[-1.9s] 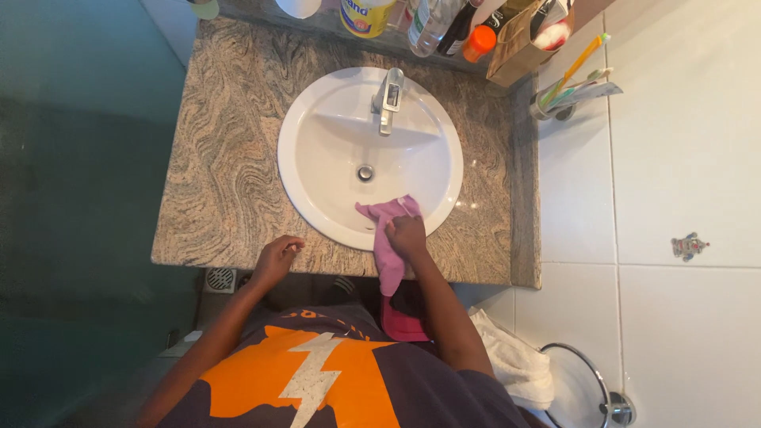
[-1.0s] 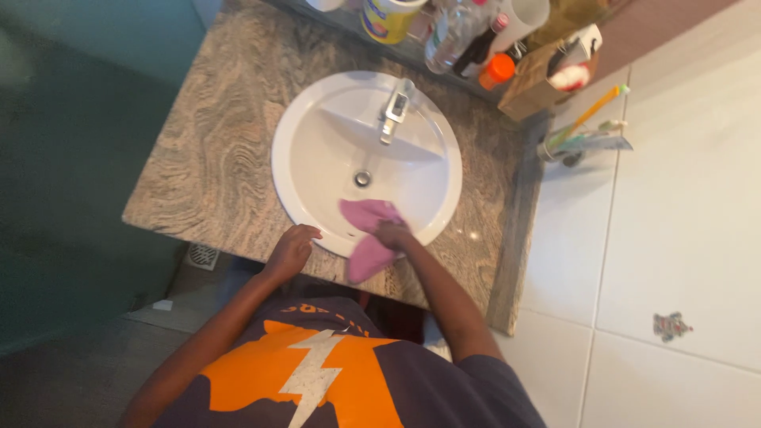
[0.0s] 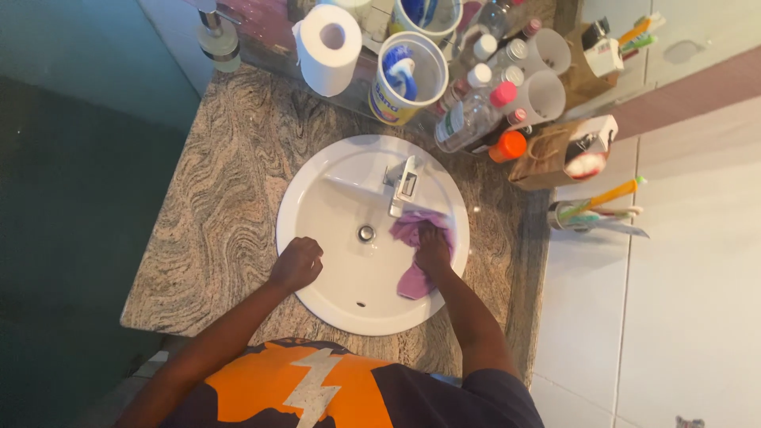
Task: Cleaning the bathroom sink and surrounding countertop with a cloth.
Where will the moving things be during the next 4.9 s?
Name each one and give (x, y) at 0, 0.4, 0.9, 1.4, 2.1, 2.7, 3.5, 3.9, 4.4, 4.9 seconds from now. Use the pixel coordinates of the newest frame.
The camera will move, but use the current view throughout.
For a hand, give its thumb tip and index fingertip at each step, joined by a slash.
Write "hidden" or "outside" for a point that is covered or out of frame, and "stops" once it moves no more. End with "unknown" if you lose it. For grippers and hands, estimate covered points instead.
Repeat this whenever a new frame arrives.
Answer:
purple cleaning cloth: (420, 246) (397, 230) (346, 199) (348, 212) (329, 232) (368, 250) (354, 240) (351, 240) (352, 238) (384, 239)
right hand: (417, 244)/(423, 222) (390, 223)/(387, 214) (350, 206)/(338, 195) (360, 220)/(349, 213) (324, 264)/(325, 248) (367, 263)/(382, 245) (353, 257)/(359, 236) (347, 257)/(351, 236) (345, 253)/(354, 235) (371, 235)/(399, 225)

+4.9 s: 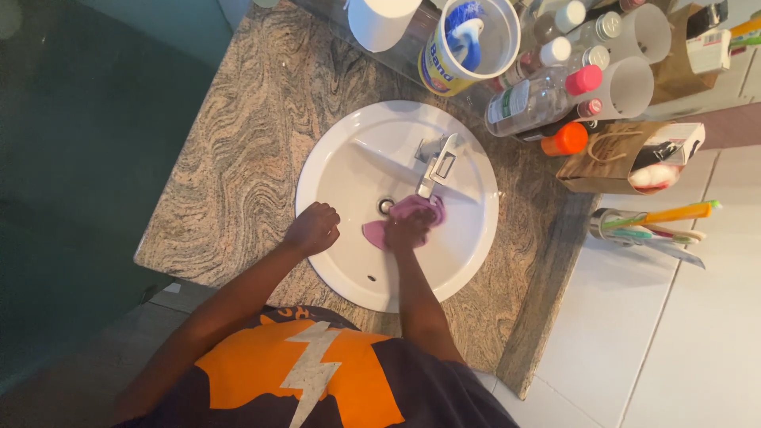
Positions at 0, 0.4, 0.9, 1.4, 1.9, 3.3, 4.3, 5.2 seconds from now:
purple cleaning cloth: (404, 220) (351, 214) (432, 222) (336, 203) (441, 219) (328, 188) (442, 225) (388, 135)
left hand: (335, 229)/(333, 227) (334, 227)/(338, 214) (337, 221)/(333, 204) (339, 229)/(336, 199) (341, 229)/(336, 198) (336, 234)/(332, 200) (336, 229)/(331, 208) (337, 232)/(327, 201)
right hand: (391, 213)/(423, 207) (338, 212)/(340, 205) (426, 232)/(430, 217) (321, 238)/(320, 225) (396, 233)/(400, 220) (313, 216)/(316, 198) (423, 210)/(431, 202) (388, 128)/(397, 124)

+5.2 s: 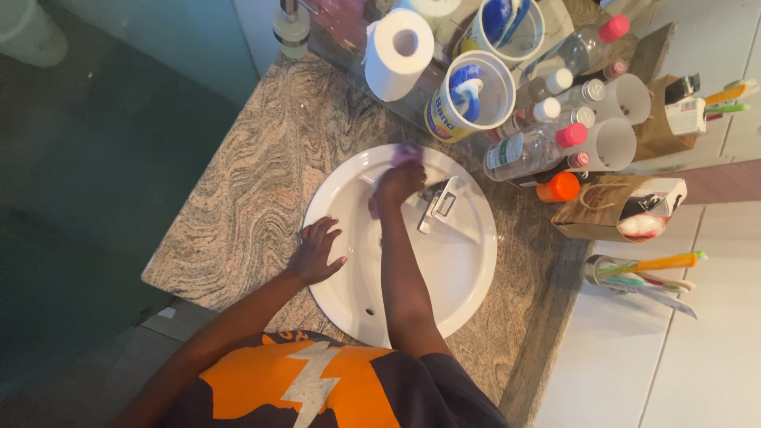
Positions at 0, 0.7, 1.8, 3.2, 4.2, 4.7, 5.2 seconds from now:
purple cleaning cloth: (398, 172) (314, 236) (486, 244) (461, 311) (451, 355) (426, 350) (422, 338)
left hand: (345, 260)/(338, 230) (344, 292)/(348, 264) (348, 275)/(344, 265) (345, 266)/(341, 265) (336, 264)/(328, 265) stops
right hand: (399, 166)/(408, 162) (329, 263)/(323, 242) (472, 242)/(481, 226) (446, 309)/(459, 298) (435, 344)/(466, 353) (413, 341)/(447, 338) (417, 334)/(423, 318)

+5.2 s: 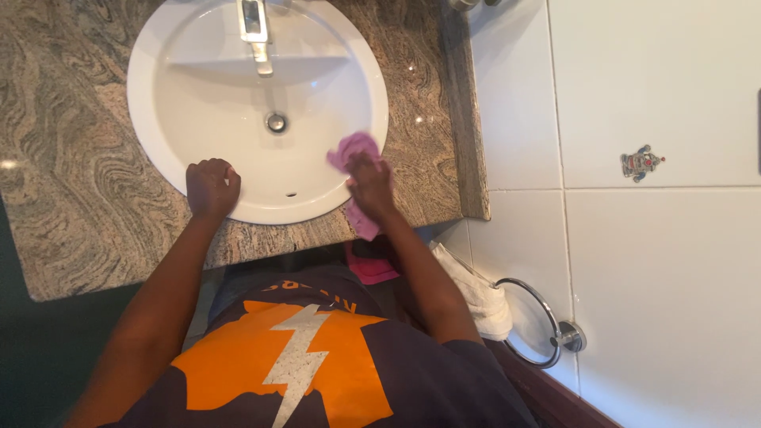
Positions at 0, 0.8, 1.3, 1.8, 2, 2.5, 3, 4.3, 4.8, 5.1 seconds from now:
purple cleaning cloth: (359, 178) (302, 215) (303, 214) (297, 211) (305, 209) (312, 208) (314, 199) (295, 185) (326, 186) (333, 183)
right hand: (350, 178)/(348, 162) (273, 206)/(286, 201) (272, 191)/(284, 189) (278, 201)/(285, 192) (268, 201)/(286, 201) (276, 187)/(281, 183) (287, 191)/(284, 186) (285, 153)/(281, 163) (287, 194)/(289, 178) (279, 194)/(284, 190)

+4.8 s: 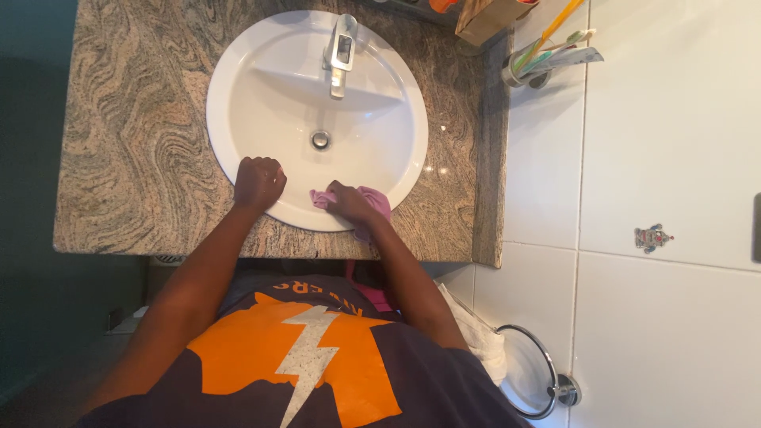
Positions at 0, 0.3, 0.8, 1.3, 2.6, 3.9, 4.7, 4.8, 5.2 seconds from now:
right hand: (324, 205)/(328, 191) (316, 204)/(318, 202) (318, 201)/(317, 196) (308, 196)/(313, 193) (320, 205)/(316, 200) (310, 197)/(314, 193) (317, 202)/(319, 198) (322, 206)/(321, 203) (309, 201)/(314, 197)

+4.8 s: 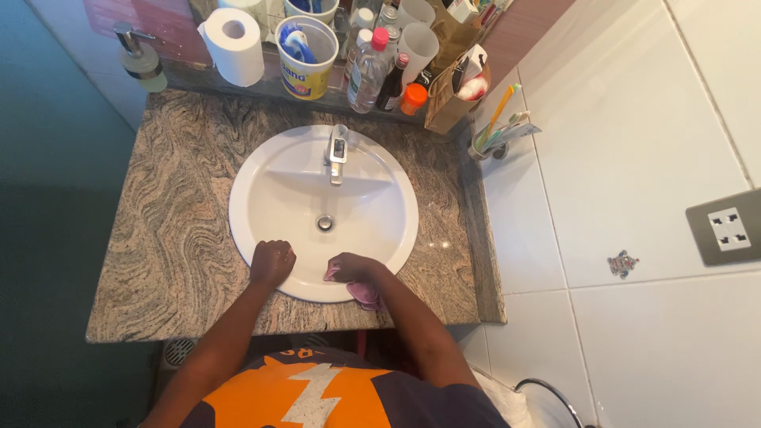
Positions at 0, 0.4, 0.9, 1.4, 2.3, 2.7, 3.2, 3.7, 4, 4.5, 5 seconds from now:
purple cleaning cloth: (360, 288) (369, 277) (368, 276) (373, 280) (369, 275) (367, 277) (369, 277) (359, 290) (364, 280) (361, 293) (367, 278)
right hand: (331, 280)/(329, 277) (318, 277)/(323, 273) (325, 277)/(326, 277) (319, 274)/(322, 272) (310, 256)/(320, 270) (312, 278)/(322, 277) (317, 278)/(322, 275) (322, 280)/(325, 279) (316, 274)/(319, 270) (326, 278)/(324, 278) (317, 271)/(321, 269)

